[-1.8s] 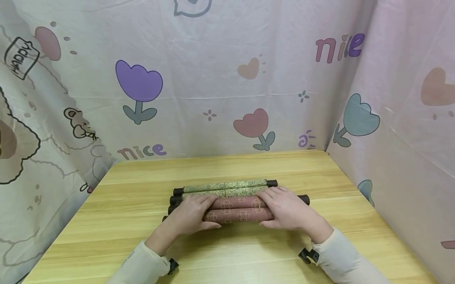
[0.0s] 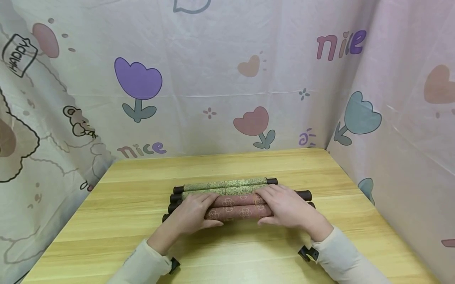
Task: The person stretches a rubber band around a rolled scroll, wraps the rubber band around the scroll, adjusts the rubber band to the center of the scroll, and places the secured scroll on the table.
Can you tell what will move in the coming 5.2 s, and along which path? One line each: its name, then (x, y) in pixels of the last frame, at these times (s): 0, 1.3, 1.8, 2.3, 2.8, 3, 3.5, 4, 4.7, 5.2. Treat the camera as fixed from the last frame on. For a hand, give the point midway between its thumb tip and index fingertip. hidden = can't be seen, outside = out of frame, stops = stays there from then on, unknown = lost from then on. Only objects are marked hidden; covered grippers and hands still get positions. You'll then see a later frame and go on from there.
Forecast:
right hand: (252, 209) (243, 215) (248, 209) (243, 212) (238, 211) (242, 209) (243, 208) (243, 209) (258, 203) (270, 203)

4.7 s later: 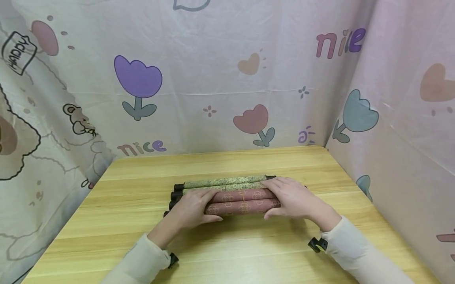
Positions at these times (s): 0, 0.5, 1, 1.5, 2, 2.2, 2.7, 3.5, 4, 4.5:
pink patterned rolled scroll: (242, 202) (237, 202) (233, 205) (230, 209) (228, 217) (227, 219) (228, 225) stops
left hand: (215, 207) (209, 207) (205, 209) (202, 215) (200, 221) (199, 223) (200, 228) (199, 233) stops
right hand: (258, 200) (270, 200) (271, 203) (269, 210) (266, 217) (265, 220) (265, 227) (265, 228) (268, 225) (267, 224)

